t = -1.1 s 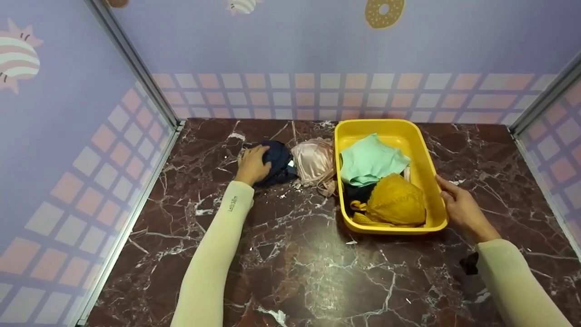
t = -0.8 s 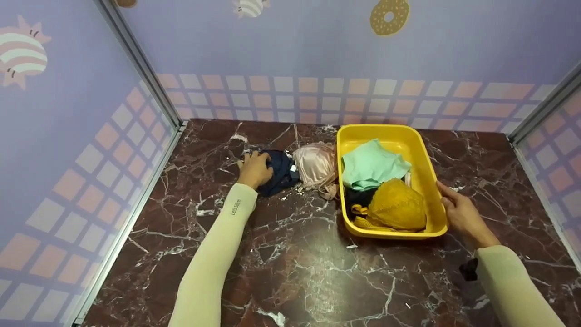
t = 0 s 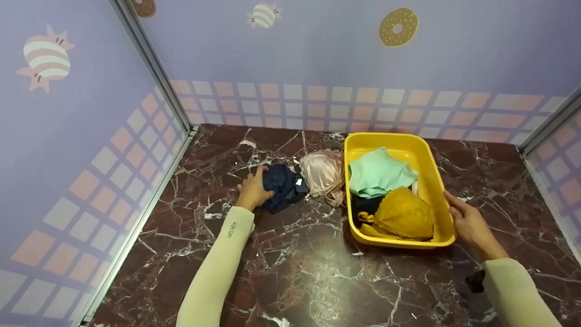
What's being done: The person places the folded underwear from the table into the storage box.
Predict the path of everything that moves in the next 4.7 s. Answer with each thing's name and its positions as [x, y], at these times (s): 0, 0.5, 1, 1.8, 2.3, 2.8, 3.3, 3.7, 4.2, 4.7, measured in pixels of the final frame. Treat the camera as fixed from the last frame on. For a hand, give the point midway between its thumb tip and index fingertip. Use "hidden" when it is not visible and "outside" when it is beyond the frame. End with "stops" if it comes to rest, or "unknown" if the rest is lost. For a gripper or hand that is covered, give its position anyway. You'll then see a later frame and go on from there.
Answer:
navy blue bra: [282, 186] [280, 178] [285, 164] [330, 127] [378, 115] [396, 139] [387, 161] [384, 174] [377, 175] [377, 175]
left hand: [268, 177] [267, 170] [274, 156] [318, 124] [365, 114] [383, 134] [378, 152] [373, 164] [350, 155] [331, 159]

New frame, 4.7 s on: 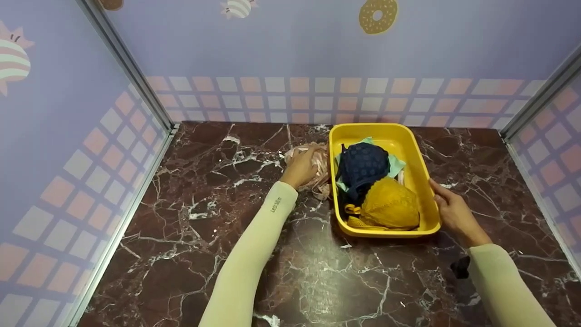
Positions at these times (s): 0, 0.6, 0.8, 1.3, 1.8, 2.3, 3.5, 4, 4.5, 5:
pale pink satin bra: [310, 167] [301, 179] [292, 186] [283, 191] [285, 191] [287, 191] [289, 185] [285, 185] [301, 161] [393, 119]
left hand: [316, 152] [298, 160] [290, 163] [277, 168] [277, 177] [277, 179] [279, 167] [281, 167] [296, 145] [347, 106]

